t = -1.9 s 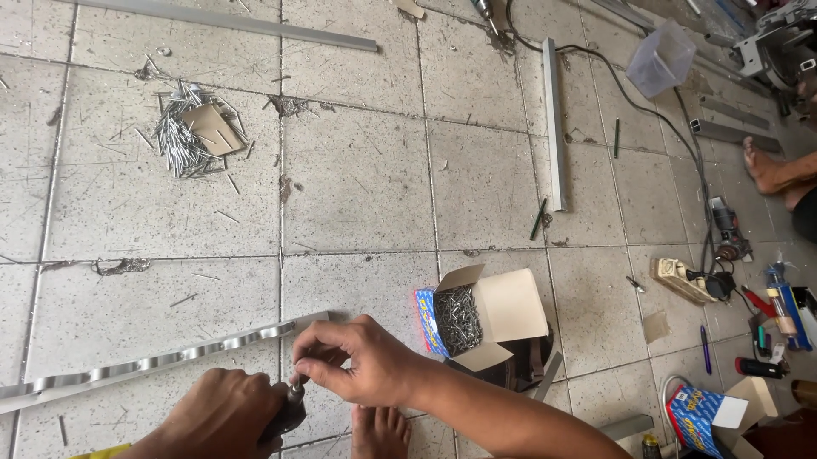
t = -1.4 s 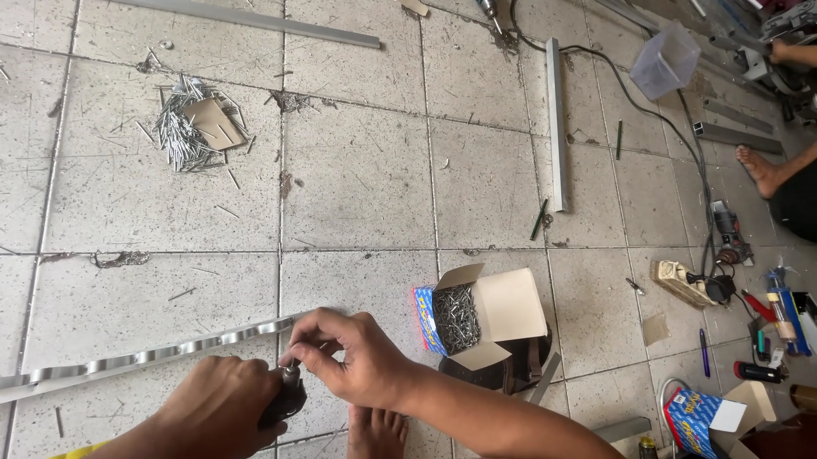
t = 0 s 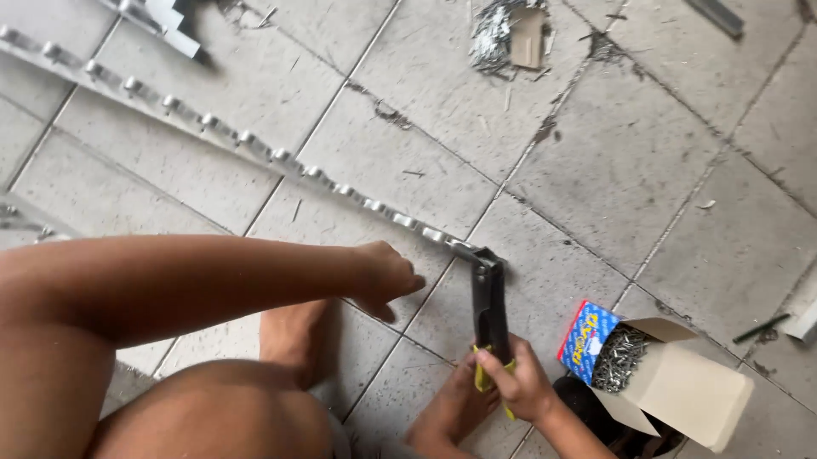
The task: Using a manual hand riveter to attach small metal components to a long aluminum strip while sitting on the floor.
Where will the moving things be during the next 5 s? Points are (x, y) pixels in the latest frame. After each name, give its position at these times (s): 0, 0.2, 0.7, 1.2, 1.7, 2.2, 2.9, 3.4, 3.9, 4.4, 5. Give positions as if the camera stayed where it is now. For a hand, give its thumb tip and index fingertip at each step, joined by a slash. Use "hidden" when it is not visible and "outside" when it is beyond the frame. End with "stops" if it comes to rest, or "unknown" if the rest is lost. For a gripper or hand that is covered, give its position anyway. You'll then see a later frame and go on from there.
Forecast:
black hand riveter with yellow grips: (492, 325) (493, 329) (499, 327) (501, 314) (497, 284) (493, 296) (479, 302) stops
long aluminum strip with wavy metal band: (217, 131) (217, 131) (225, 145) (221, 139) (221, 123) (254, 98) (354, 125) (365, 141) (367, 143) (351, 142) (342, 160)
left hand: (397, 320)/(404, 287) (380, 311)/(390, 287) (402, 277)/(433, 252) (399, 276)/(427, 246) (393, 268)/(405, 260) (414, 330)/(416, 312) (471, 241)/(482, 282) (469, 230)/(479, 269) (470, 229)/(481, 275) (478, 230)/(485, 272) (476, 224)/(488, 274)
right hand: (483, 354)/(472, 354) (494, 348)/(474, 353) (509, 341)/(487, 353) (501, 333)/(507, 353) (501, 298)/(530, 313) (476, 320)/(498, 341) (479, 345)/(494, 341) (484, 345)/(493, 338) (484, 366)/(507, 329) (486, 362)/(490, 359) (472, 336)/(489, 343)

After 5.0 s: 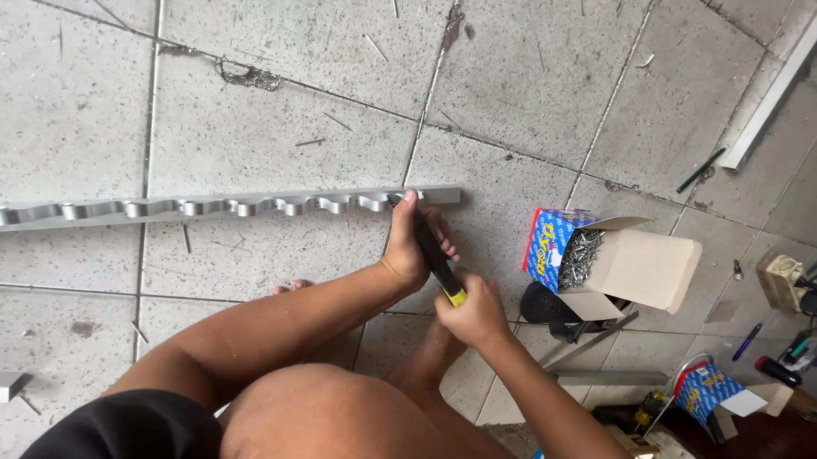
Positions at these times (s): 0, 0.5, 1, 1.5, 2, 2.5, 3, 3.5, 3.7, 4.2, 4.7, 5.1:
black hand riveter with yellow grips: (435, 259) (443, 272) (440, 259) (446, 261) (518, 289) (436, 338) (426, 341) (432, 346) (426, 345) (444, 307) (438, 295) (439, 289)
long aluminum strip with wavy metal band: (189, 209) (194, 207) (195, 203) (206, 206) (208, 206) (208, 206) (208, 206) (208, 206) (208, 206) (208, 206) (208, 206) (171, 210)
small silver blind rivet: hidden hidden hidden hidden hidden (580, 275) (574, 277) (483, 296) (477, 294) (449, 234) hidden hidden
left hand: (407, 188)/(437, 238) (409, 193)/(433, 242) (433, 187)/(443, 233) (446, 186)/(439, 215) (513, 322)/(512, 291) (410, 354)/(423, 318) (396, 358)/(413, 322) (394, 359)/(420, 325) (391, 358)/(414, 323) (468, 349)/(444, 312) (445, 246)/(435, 261) (436, 243)/(428, 260)
right hand: (436, 295)/(454, 294) (456, 334)/(459, 296) (431, 288)/(450, 298) (429, 287)/(445, 302) (521, 385)/(499, 357) (572, 281)/(574, 268) (572, 282)/(571, 276) (502, 283)/(499, 280) (492, 281)/(489, 276) (495, 304)/(480, 270) (438, 354)/(420, 323) (440, 346)/(431, 318)

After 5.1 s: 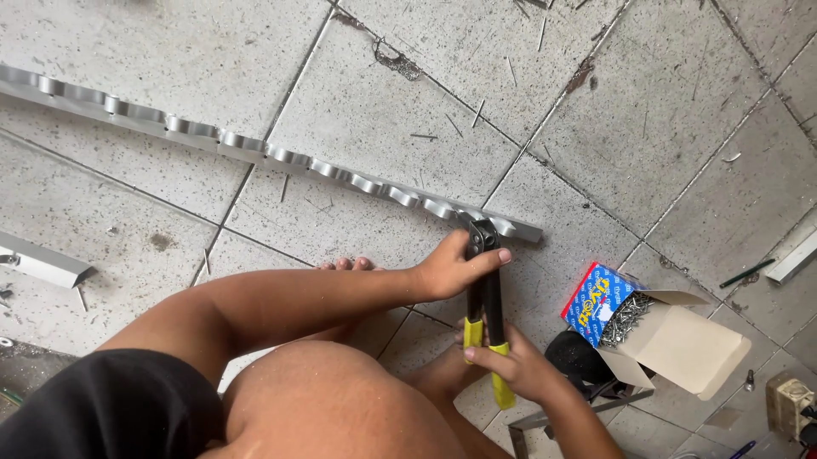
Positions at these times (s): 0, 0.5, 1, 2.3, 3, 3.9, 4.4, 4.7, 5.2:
black hand riveter with yellow grips: (486, 301) (517, 293) (518, 289) (487, 283) (494, 281) (498, 282) (502, 272) (525, 258) (524, 260)
long aluminum strip with wavy metal band: (278, 157) (283, 154) (281, 154) (329, 171) (331, 157) (341, 168) (345, 162) (372, 139) (369, 137)
left hand: (503, 255)/(487, 271) (498, 249)/(490, 266) (510, 238)/(489, 268) (491, 246)/(490, 272) (494, 247)/(498, 261) (495, 246)/(501, 257) (506, 217)/(518, 258) (531, 200)/(533, 236) (532, 197)/(530, 233)
right hand: (472, 354)/(463, 328) (521, 339)/(534, 315) (520, 322)/(528, 312) (481, 318)/(496, 317) (504, 342)/(516, 328) (501, 346)/(512, 335) (489, 321)/(499, 326) (523, 330)/(533, 334) (518, 332)/(517, 308)

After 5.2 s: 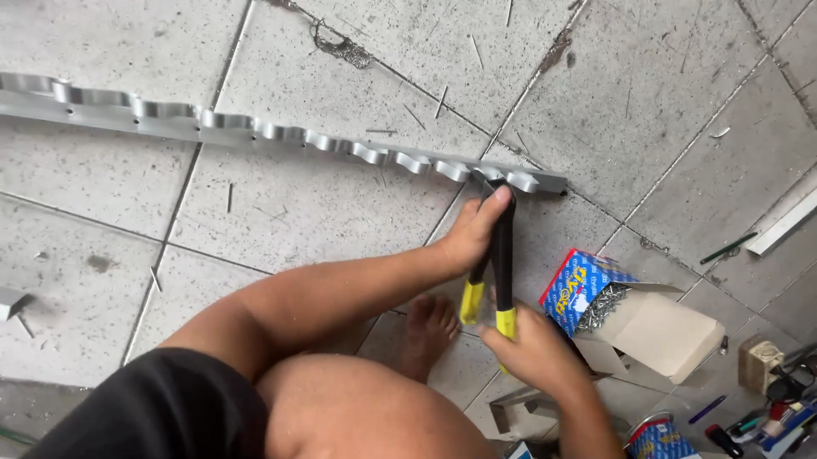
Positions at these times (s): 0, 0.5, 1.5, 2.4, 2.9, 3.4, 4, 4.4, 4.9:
black hand riveter with yellow grips: (498, 259) (491, 251) (489, 355) (466, 366) (462, 365) (467, 285) (467, 271) (494, 259) (488, 253)
long aluminum strip with wavy metal band: (313, 140) (317, 143) (352, 174) (352, 174) (352, 174) (352, 174) (352, 174) (163, 151) (189, 133)
small silver blind rivet: hidden hidden hidden (599, 308) (523, 324) (427, 186) hidden hidden hidden
left hand: (504, 193)/(503, 228) (510, 185)/(509, 229) (462, 362)/(476, 328) (432, 371)/(451, 342) (425, 369)/(440, 345) (508, 271)/(479, 263) (491, 248)/(463, 254) (484, 220)/(472, 241) (489, 220)/(475, 239)
right hand: (493, 335)/(492, 307) (464, 282)/(479, 290) (617, 320)/(622, 308) (614, 310)/(615, 296) (534, 323)/(526, 312) (459, 371)/(444, 299) (449, 331)/(453, 298) (493, 317)/(509, 292) (476, 295)/(497, 282)

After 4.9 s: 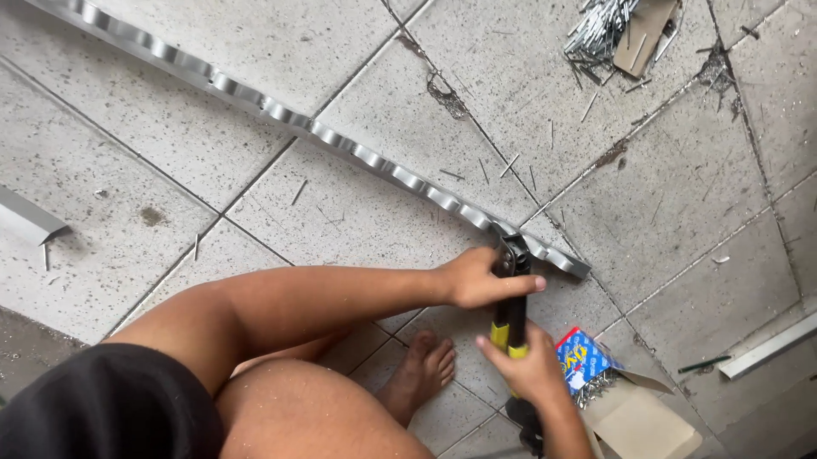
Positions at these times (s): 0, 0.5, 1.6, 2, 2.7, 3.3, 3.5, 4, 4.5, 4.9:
black hand riveter with yellow grips: (512, 310) (516, 313) (506, 311) (511, 322) (496, 301) (501, 307) (497, 297) (507, 317) (483, 370) (456, 373)
long aluminum strip with wavy metal band: (325, 135) (378, 154) (392, 159) (398, 168) (380, 160) (385, 164) (382, 156) (398, 171) stops
left hand: (537, 283)/(509, 295) (523, 293)/(506, 290) (536, 276)/(532, 280) (540, 274)/(536, 284) (527, 253)/(521, 277) (531, 260)/(520, 287) (534, 252)/(522, 276) (555, 301)/(530, 284) (466, 380)/(480, 354) (437, 377)/(447, 351)
right hand: (485, 345)/(505, 337) (515, 368)/(515, 334) (500, 373)/(516, 338) (504, 409)/(510, 405) (463, 343)/(488, 331) (492, 377)/(493, 351) (460, 330)/(482, 336) (477, 347)/(488, 351) (602, 395)/(606, 379) (606, 370)/(615, 367)

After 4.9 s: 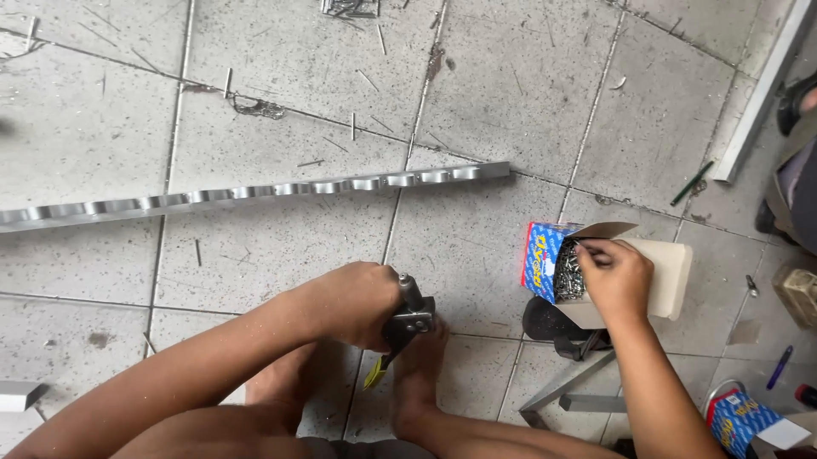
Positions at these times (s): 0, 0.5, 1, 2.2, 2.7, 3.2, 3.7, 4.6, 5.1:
black hand riveter with yellow grips: (401, 331) (411, 349) (396, 347) (394, 270) (398, 265) (404, 261) (426, 249) (422, 247) (428, 250)
long aluminum strip with wavy metal band: (283, 190) (283, 190) (283, 190) (283, 190) (283, 190) (283, 190) (137, 212) (199, 199) (201, 200)
small silver blind rivet: (583, 250) (428, 295) (420, 291) (338, 191) hidden hidden hidden hidden hidden
left hand: (383, 343)/(384, 316) (390, 343)/(392, 331) (375, 346)/(381, 332) (405, 222)/(396, 234) (396, 223)/(397, 233) (392, 217)/(395, 236) (386, 212)/(394, 260) (397, 205)/(414, 242) (399, 196)/(423, 239)
right hand: (583, 254)/(587, 246) (442, 289)/(436, 279) (427, 287)/(424, 283) (408, 344)/(388, 306) (402, 329)/(396, 309) (414, 325)/(412, 300) (446, 301)/(469, 287) (429, 286)/(435, 270) (426, 301)/(443, 291)

